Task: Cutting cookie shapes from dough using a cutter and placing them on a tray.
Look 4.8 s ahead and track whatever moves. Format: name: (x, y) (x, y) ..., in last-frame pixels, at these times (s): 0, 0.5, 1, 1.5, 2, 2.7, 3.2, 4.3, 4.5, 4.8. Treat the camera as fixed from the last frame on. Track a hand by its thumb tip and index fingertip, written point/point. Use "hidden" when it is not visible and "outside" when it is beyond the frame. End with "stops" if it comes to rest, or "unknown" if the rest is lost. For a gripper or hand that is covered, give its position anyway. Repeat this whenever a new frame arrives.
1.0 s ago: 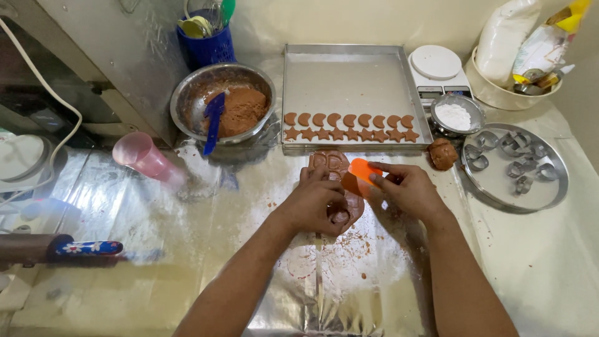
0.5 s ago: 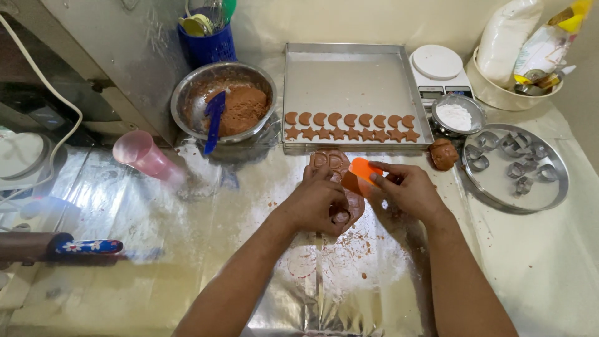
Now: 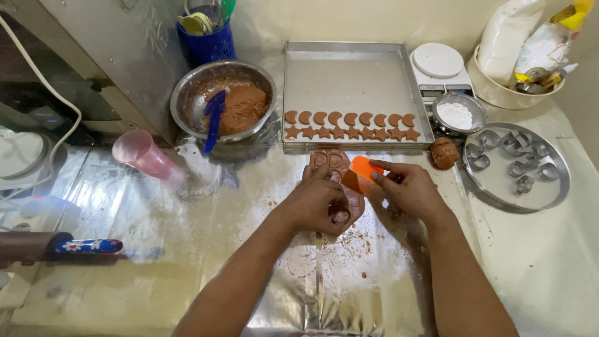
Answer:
orange plastic scraper: (366, 173) (366, 172) (367, 170) (382, 158) (378, 161) (361, 183) (356, 192) (368, 165) stops
small metal cookie cutter: (340, 215) (338, 214) (332, 202) (340, 188) (343, 191) (334, 181) hidden (348, 194) stops
left hand: (341, 226)/(342, 210) (341, 230)/(341, 211) (340, 219)/(343, 200) (351, 201)/(350, 179) (350, 204)/(351, 178) (342, 192)/(342, 164) (341, 198)/(339, 193) (351, 201)/(346, 187) stops
right hand: (373, 179)/(374, 166) (373, 177)/(375, 164) (375, 178)/(376, 163) (389, 163)/(394, 150) (386, 169)/(390, 156) (367, 190)/(367, 181) (360, 198)/(361, 190) (377, 173)/(379, 163) stops

